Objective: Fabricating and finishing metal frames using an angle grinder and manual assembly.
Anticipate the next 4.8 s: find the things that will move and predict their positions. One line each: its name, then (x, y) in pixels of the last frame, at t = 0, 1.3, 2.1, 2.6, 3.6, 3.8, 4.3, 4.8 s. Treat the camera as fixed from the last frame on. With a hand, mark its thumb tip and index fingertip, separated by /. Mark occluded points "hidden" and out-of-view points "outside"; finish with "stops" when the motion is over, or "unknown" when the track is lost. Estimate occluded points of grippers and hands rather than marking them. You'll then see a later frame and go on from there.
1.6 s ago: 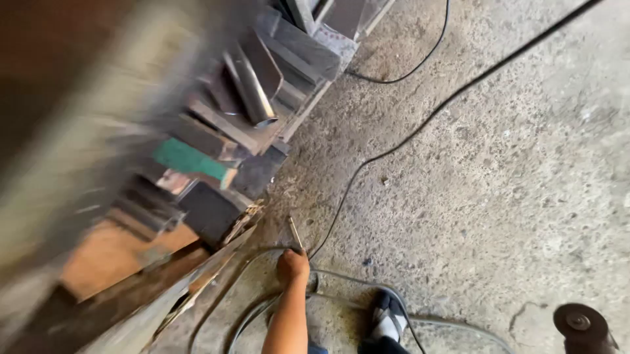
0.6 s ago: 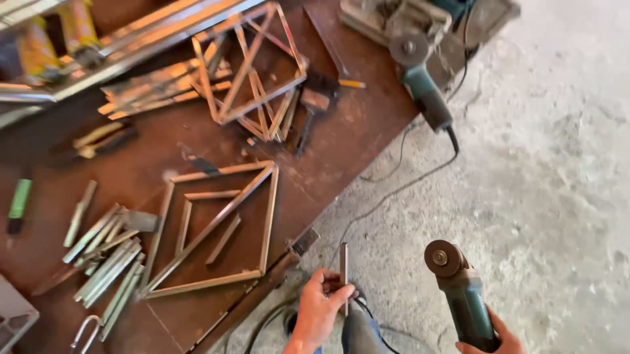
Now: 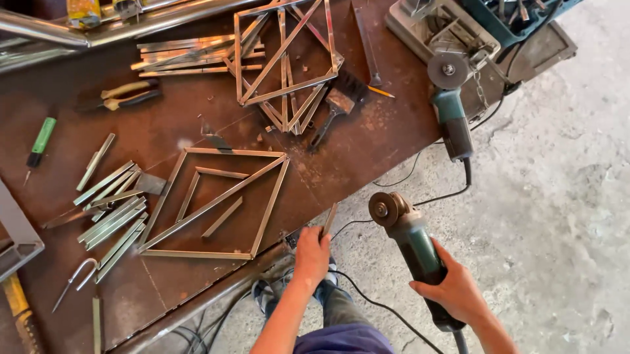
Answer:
green angle grinder with small worn disc: (415, 251) (386, 220) (386, 223) (384, 221) (379, 217) (379, 217) (380, 221) (380, 224)
short mitred square steel tube: (326, 226) (315, 198) stops
left hand: (327, 238)/(324, 231) (317, 206)/(320, 194) (320, 208)/(318, 193) stops
right hand: (415, 288)/(431, 238) (391, 254)/(397, 210) (396, 257)/(398, 209) (394, 256)/(397, 208) (388, 250)/(394, 203) (388, 253)/(395, 204) (390, 258)/(398, 208) (391, 259)/(398, 211)

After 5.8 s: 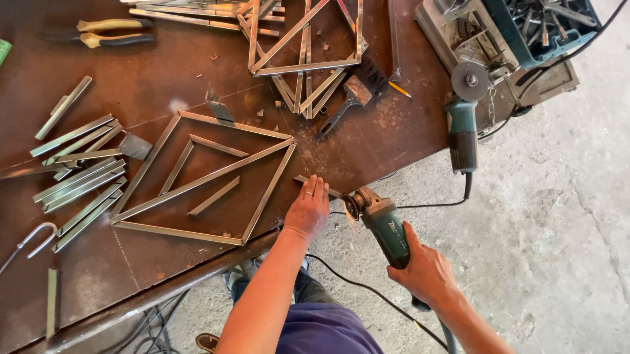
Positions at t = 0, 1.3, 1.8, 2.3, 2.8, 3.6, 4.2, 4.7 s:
green angle grinder with small worn disc: (387, 231) (389, 238) (370, 241) (367, 244) (368, 245) (358, 244) (365, 256) (361, 256)
short mitred square steel tube: (320, 187) (302, 214) (300, 217) (305, 226) (294, 218) (296, 221) (265, 203) (272, 192)
left hand: (324, 200)/(324, 184) (305, 226)/(297, 218) (304, 231)/(301, 220) (309, 231)/(303, 226) (300, 226)/(292, 228) (297, 229)/(294, 232) (268, 202)/(263, 199) (276, 192)/(268, 191)
right hand: (394, 270)/(408, 221) (389, 275)/(405, 218) (374, 281)/(385, 221) (370, 284)/(384, 222) (371, 287)/(385, 226) (361, 286)/(378, 226) (372, 298)/(382, 234) (371, 298)/(377, 234)

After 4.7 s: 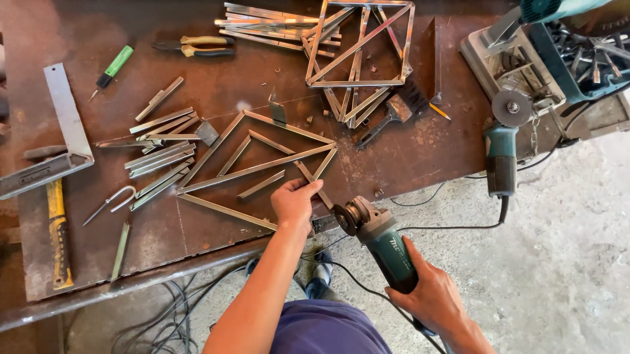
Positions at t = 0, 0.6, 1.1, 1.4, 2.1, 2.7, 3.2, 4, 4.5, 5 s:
green angle grinder with small worn disc: (388, 252) (414, 232) (444, 190) (442, 175) (438, 159) stops
short mitred square steel tube: (314, 185) (269, 188) (250, 194) (249, 188) (223, 173) (200, 186) (237, 166) (248, 156) (245, 151) (243, 153)
short mitred square steel tube: (234, 156) (234, 156) (234, 156) (234, 156) (234, 156) (243, 157) (269, 204) (279, 205) stops
left hand: (317, 185)/(310, 184) (272, 186)/(263, 188) (252, 191)/(243, 193) (251, 186)/(246, 187) (230, 171)/(218, 168) (208, 185)/(198, 185) (245, 163)/(232, 165) (246, 162)/(241, 161) (242, 153)/(240, 154) (230, 154)/(234, 154)
right hand: (393, 294)/(405, 236) (405, 257)/(417, 233) (446, 190)/(434, 197) (443, 169)/(442, 177) (441, 161)/(456, 167) (251, 158)/(252, 158) (284, 194)/(282, 179) (290, 158)/(292, 147) (288, 157)/(288, 150) (294, 145)/(298, 140)

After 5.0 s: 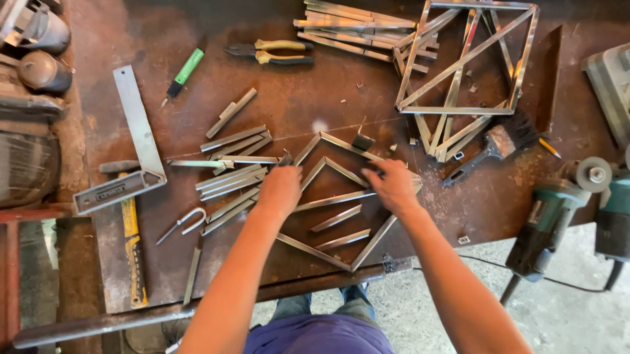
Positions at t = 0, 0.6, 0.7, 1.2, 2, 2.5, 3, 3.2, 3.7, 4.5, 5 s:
short mitred square steel tube: (309, 178) (310, 178) (311, 177) (311, 179) (311, 185) (309, 181) (310, 184) (305, 196) stops
short mitred square steel tube: (348, 173) (348, 171) (348, 171) (348, 174) (355, 178) (346, 175) (346, 175) (349, 186) stops
left hand: (295, 179)/(298, 177) (308, 186)/(305, 183) (307, 187)/(305, 183) (309, 186)/(310, 178) (286, 205)/(282, 199) (308, 186)/(308, 182) (306, 186)/(299, 184) (249, 207)/(243, 205) (274, 225)/(270, 219) (297, 294)/(283, 291) (303, 306)/(288, 302)
right hand: (366, 173)/(370, 165) (360, 181)/(358, 173) (361, 180)/(359, 173) (363, 184)/(359, 176) (407, 174)/(412, 169) (348, 182)/(349, 173) (362, 177)/(370, 165) (438, 202)/(447, 197) (404, 254)/(407, 251) (596, 218)/(579, 221) (588, 184)/(557, 193)

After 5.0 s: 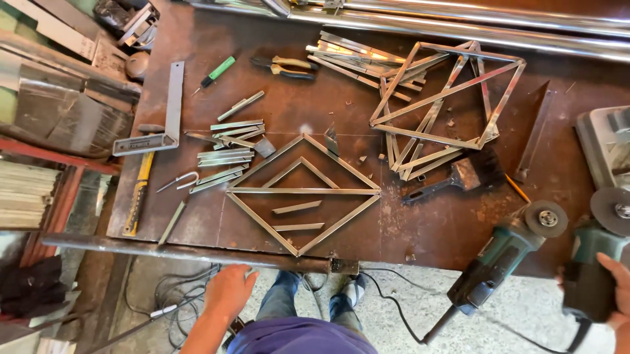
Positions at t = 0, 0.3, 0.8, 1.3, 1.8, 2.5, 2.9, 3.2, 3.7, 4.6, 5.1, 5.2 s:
green angle grinder with small worn disc: (499, 258) (499, 258) (499, 258) (499, 258) (551, 260) (560, 246) stops
teal angle grinder with large disc: (595, 258) (627, 278) outside (292, 318) (357, 285) (366, 282) (305, 278) (365, 328) (378, 346) (378, 297) (363, 224) (360, 220)
short mitred square steel tube: (282, 174) (282, 174) (282, 174) (282, 174) (282, 174) (282, 174) (282, 174) (288, 176) (316, 190) (372, 218) (373, 208) (373, 206)
left hand: (256, 274)/(247, 270) (262, 263)/(257, 256) (342, 321)/(339, 306) outside (374, 336)/(376, 317) (406, 349)/(404, 305) outside/(375, 336) (307, 191)/(299, 187) (335, 244)/(335, 246) (372, 227)/(366, 225) (376, 215)/(375, 218) (377, 216)/(376, 218)
right hand: (604, 253)/(571, 260) (623, 280)/(597, 279) outside (428, 345)/(419, 340) (513, 278)/(553, 292) (455, 301)/(447, 288) (433, 328)/(434, 319) outside outside (394, 333)/(431, 328) (391, 282)/(429, 276) (388, 280)/(426, 275)

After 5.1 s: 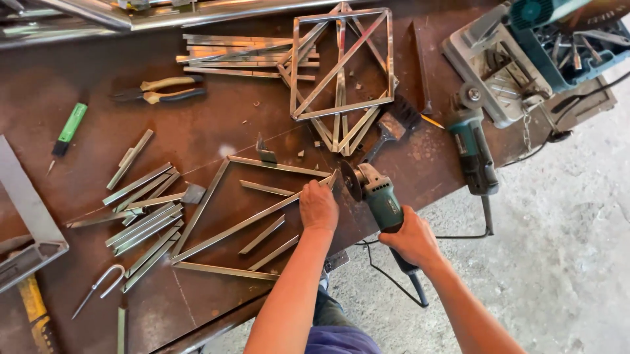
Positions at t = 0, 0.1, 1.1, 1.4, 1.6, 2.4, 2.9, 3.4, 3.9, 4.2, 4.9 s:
teal angle grinder with large disc: (382, 205) (380, 205) (321, 166) (313, 169) (316, 171) (317, 168) (316, 165) (317, 168) (329, 179) (328, 179) (321, 185)
short mitred square steel tube: (328, 186) (327, 185) (248, 158) (244, 163) (244, 165) (243, 163) (243, 162) (242, 162) (220, 142) (227, 138) (235, 147)
left hand: (325, 191)/(325, 194) (326, 191)/(326, 194) (264, 166)/(260, 166) (264, 165)/(260, 166) (262, 165)/(260, 168) (260, 169)/(260, 167) (261, 169)/(259, 166) (258, 166)/(260, 165) (233, 133)/(227, 135) (238, 129)/(230, 135) (244, 136)/(239, 146)
right hand: (377, 239)/(395, 216) (374, 239)/(393, 217) (318, 205)/(335, 172) (312, 208)/(330, 172) (313, 207)/(330, 171) (317, 204)/(334, 169) (315, 201)/(332, 167) (315, 203)/(333, 171) (321, 214)/(338, 185) (320, 216)/(336, 187) (316, 219)/(334, 185)

